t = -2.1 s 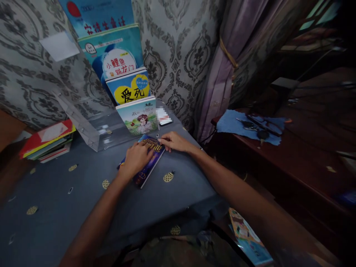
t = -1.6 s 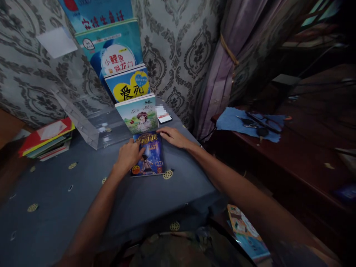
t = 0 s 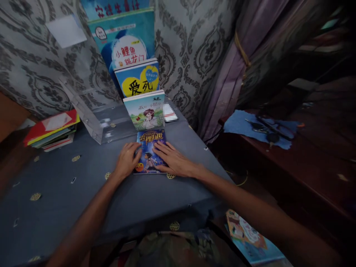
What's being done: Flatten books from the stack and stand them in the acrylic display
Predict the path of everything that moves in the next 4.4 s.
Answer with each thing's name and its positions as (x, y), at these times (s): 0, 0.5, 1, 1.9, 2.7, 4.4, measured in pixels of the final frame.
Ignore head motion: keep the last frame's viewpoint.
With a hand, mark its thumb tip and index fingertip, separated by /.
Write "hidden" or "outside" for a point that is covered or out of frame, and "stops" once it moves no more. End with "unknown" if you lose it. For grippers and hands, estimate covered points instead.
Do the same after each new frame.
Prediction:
dark blue book with gold title: (150, 151) (153, 153) (152, 152) (151, 150) (151, 148) (151, 144)
left hand: (142, 150)/(144, 146) (144, 142)/(141, 134) (145, 144)/(144, 141) (143, 142)/(142, 138) (143, 141)/(141, 137) (141, 150)/(138, 146)
right hand: (155, 169)/(151, 151) (153, 148)/(154, 136) (154, 147)/(155, 136) (160, 142)/(163, 129) (157, 143)/(158, 137) (165, 141)/(161, 132)

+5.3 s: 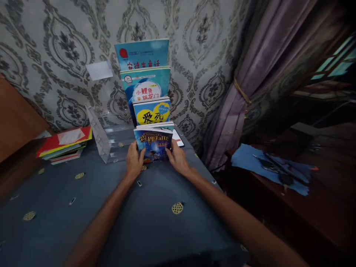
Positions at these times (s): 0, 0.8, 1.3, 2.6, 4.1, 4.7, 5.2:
dark blue book with gold title: (154, 145) (155, 134) (153, 127) (155, 138) stops
left hand: (144, 148)/(141, 142) (143, 137)/(140, 132) (142, 131)/(138, 126) (145, 142)/(141, 137) (143, 142)/(140, 131) stops
right hand: (166, 148)/(165, 139) (167, 137)/(165, 128) (166, 132)/(165, 120) (167, 140)/(166, 134) (167, 145)/(165, 137) (164, 141)/(168, 127) (165, 142)/(169, 128)

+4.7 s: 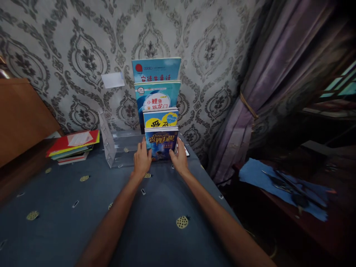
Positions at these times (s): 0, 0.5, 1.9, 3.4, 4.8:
left hand: (149, 149)/(146, 137) (149, 149)/(146, 138) (147, 150)/(143, 139) (137, 146)/(142, 135) (145, 150)/(147, 132)
right hand: (170, 149)/(175, 136) (171, 151)/(175, 137) (176, 151)/(175, 144) (177, 158)/(177, 154) (175, 138)/(174, 131)

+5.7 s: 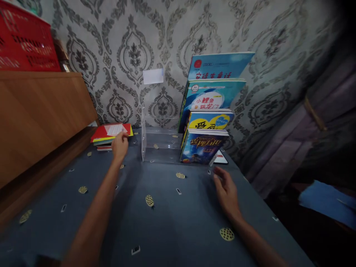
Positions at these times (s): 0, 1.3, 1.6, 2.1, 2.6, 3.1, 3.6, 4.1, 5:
thin red book with white text panel: (111, 131) (112, 131) (112, 131) (110, 134) (109, 137) (111, 154) (109, 158) (110, 166) (110, 169)
left hand: (126, 139)/(130, 135) (121, 139)/(118, 136) (121, 138)/(119, 137) (116, 142)/(117, 134) (111, 147)/(115, 139) (107, 166)/(114, 159) (106, 171)/(113, 163) (106, 182)/(115, 171) (106, 161)/(102, 157)
right hand: (213, 174)/(212, 167) (202, 178)/(197, 174) (202, 178)/(197, 175) (200, 178)/(194, 177) (200, 179)/(193, 178) (199, 180)/(192, 179) (198, 182)/(192, 180) (196, 185)/(189, 181) (196, 185)/(188, 182)

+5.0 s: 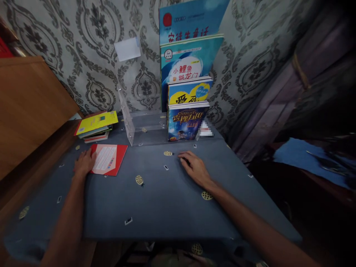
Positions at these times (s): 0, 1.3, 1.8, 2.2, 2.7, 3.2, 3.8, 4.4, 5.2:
thin red book with white text panel: (103, 159) (114, 167) (121, 170) (133, 170) (151, 170) (173, 166) (180, 165) stops
left hand: (95, 152)/(91, 149) (103, 159)/(100, 154) (111, 160)/(108, 158) (123, 162)/(118, 165) (141, 163)/(133, 165) (157, 160)/(150, 162) (169, 161)/(167, 155) (176, 160)/(175, 152) (177, 160)/(176, 152)
right hand: (181, 159)/(174, 158) (181, 156)/(175, 155) (182, 156)/(177, 156) (182, 156)/(177, 156) (185, 154)/(179, 152) (183, 158)/(177, 157) (180, 163)/(174, 157) (179, 160)/(173, 154) (177, 157)/(172, 150)

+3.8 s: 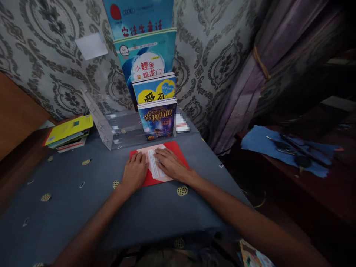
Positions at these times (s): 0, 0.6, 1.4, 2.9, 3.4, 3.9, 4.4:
thin red book with white text panel: (157, 163) (158, 164) (158, 163) (166, 163) stops
left hand: (146, 162)/(145, 155) (153, 160)/(153, 151) (154, 159)/(154, 151) (149, 158)/(149, 150) (149, 158)/(150, 151) (139, 151)/(144, 144) (138, 152)/(144, 146)
right hand: (156, 162)/(151, 156) (156, 159)/(151, 153) (155, 156)/(150, 149) (163, 155)/(157, 148) (173, 154)/(168, 146) (172, 154)/(168, 150) (143, 171)/(137, 169)

